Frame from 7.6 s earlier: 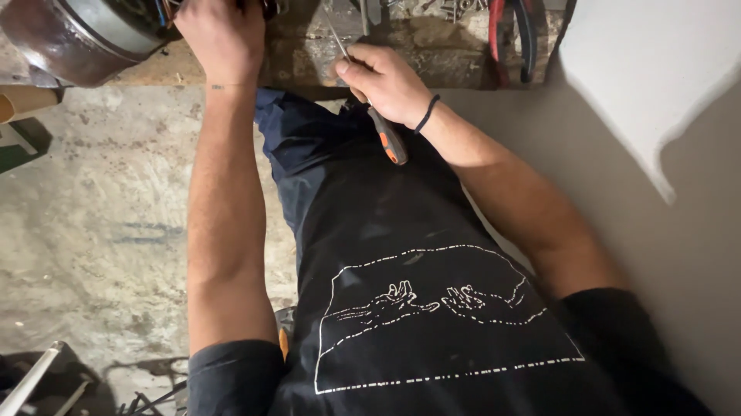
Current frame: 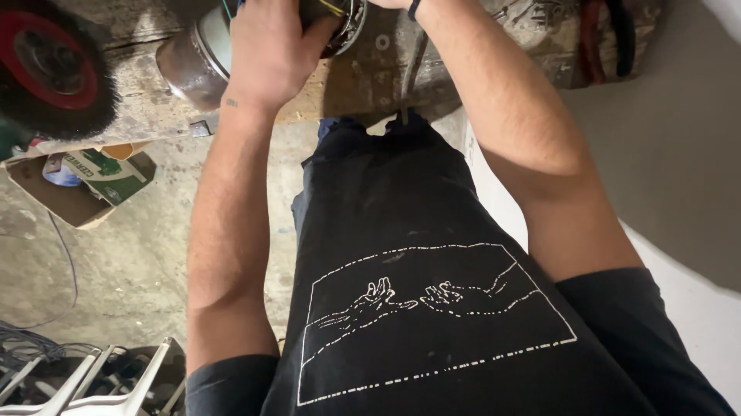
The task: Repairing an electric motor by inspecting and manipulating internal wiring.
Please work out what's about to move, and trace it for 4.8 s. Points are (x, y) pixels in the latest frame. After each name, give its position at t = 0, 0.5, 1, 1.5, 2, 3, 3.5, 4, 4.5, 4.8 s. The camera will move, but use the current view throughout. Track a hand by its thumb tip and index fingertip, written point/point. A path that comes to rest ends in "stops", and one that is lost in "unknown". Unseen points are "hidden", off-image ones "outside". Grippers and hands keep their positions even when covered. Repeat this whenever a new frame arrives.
dark cylindrical motor housing with coloured wires: (330, 21) (319, 5) (305, 19) (292, 1) (291, 4) (304, 12) (275, 31) (278, 11) outside outside
small white cylindrical capacitor: hidden hidden (244, 160) hidden hidden hidden (362, 132) (338, 119) (345, 111) (349, 106)
left hand: (327, 24)/outside (309, 57)/(279, 0) (239, 145)/(265, 142) (306, 133)/(299, 141) (293, 145)/(304, 118) (325, 151)/(318, 148) (353, 158)/(356, 137) (335, 91)/(285, 43) (312, 44)/(303, 23) (290, 56)/(314, 35)

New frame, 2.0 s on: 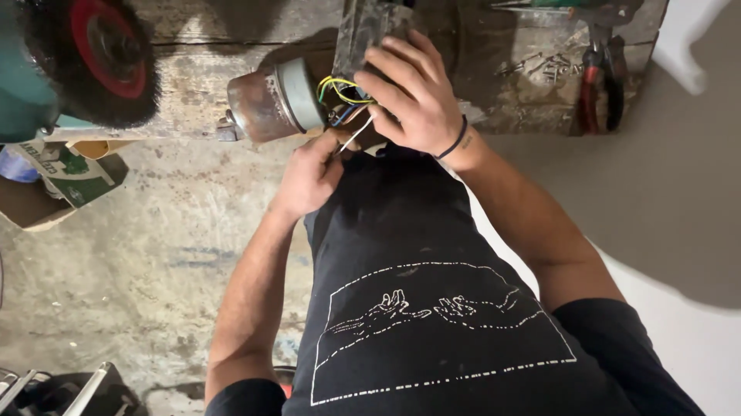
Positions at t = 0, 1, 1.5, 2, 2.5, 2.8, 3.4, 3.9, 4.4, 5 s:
dark cylindrical motor housing with coloured wires: (375, 49) (382, 57) (357, 65) (365, 51) (386, 21) (381, 26) (367, 26) (375, 23) (372, 41) (378, 60)
small white cylindrical capacitor: hidden hidden (400, 163) (380, 148) (386, 143) (390, 139) (391, 123) stops
left hand: (333, 162)/(350, 140) (363, 173)/(357, 169) (384, 184)/(391, 167) (384, 124)/(349, 77) (376, 82)/(369, 65) (356, 87)/(377, 76) (373, 70)/(379, 66) (387, 82)/(366, 40) (372, 98)/(358, 87) (350, 83)/(382, 110)
right hand: (373, 106)/(363, 77) (400, 126)/(398, 100) (388, 62)/(374, 37) (388, 64)/(375, 38) (391, 62)/(377, 33) (389, 54)/(375, 31) (387, 54)/(373, 32) (387, 53)/(374, 30) (383, 50)/(369, 26) (389, 53)/(368, 30)

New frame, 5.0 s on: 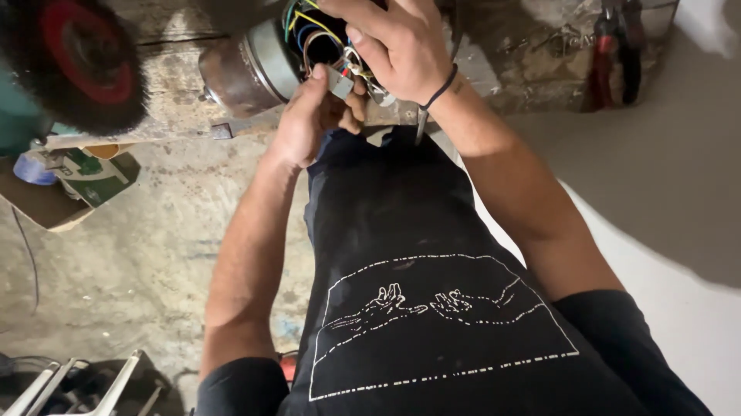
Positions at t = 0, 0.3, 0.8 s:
left hand: (320, 64)/(360, 91) (315, 72)/(365, 91) (337, 86)/(362, 86)

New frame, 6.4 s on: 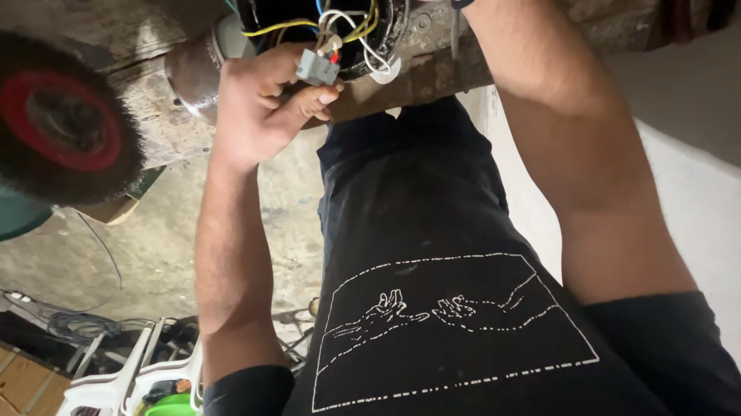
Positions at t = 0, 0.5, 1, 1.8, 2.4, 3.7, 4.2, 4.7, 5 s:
small grey wired switch block: (316, 68) (310, 54) (328, 73) (354, 62) (356, 65) (343, 66) (324, 80) (315, 93) (314, 107)
left hand: (338, 88)/(327, 70) (326, 80)/(302, 72) (341, 85)/(307, 72) (343, 92)/(321, 59) (337, 81)/(321, 67) (339, 97)/(316, 53) (327, 103)/(315, 53) (334, 92)/(314, 61) (322, 105)/(300, 88)

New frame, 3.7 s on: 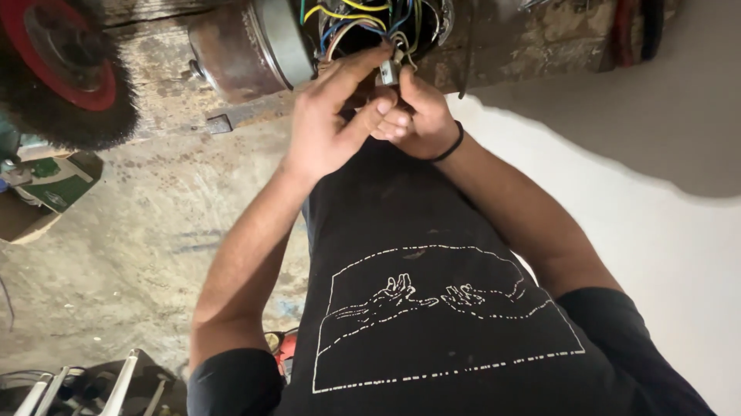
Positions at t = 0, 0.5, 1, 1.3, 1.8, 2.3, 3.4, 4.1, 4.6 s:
screwdriver with black and orange handle: hidden hidden hidden hidden (570, 77) (422, 152) (415, 143) (406, 135) (427, 152)
small grey wired switch block: (388, 73) (352, 86) (345, 94) (338, 107) (333, 117) (333, 114) (330, 102) (364, 115) (349, 114)
left hand: (384, 96)/(382, 51) (357, 104)/(349, 62) (364, 97)/(350, 68) (345, 107)/(331, 86) (331, 124)/(326, 90) (341, 117)/(331, 89) (340, 106)/(327, 99) (374, 118)/(359, 114) (357, 120)/(345, 102)
right hand: (413, 69)/(398, 112) (359, 102)/(351, 126) (544, 26)/(547, 26) outside (573, 109)/(606, 87) (439, 179)/(427, 150) (430, 167)/(416, 144) (422, 161)/(410, 138) (441, 175)/(430, 152)

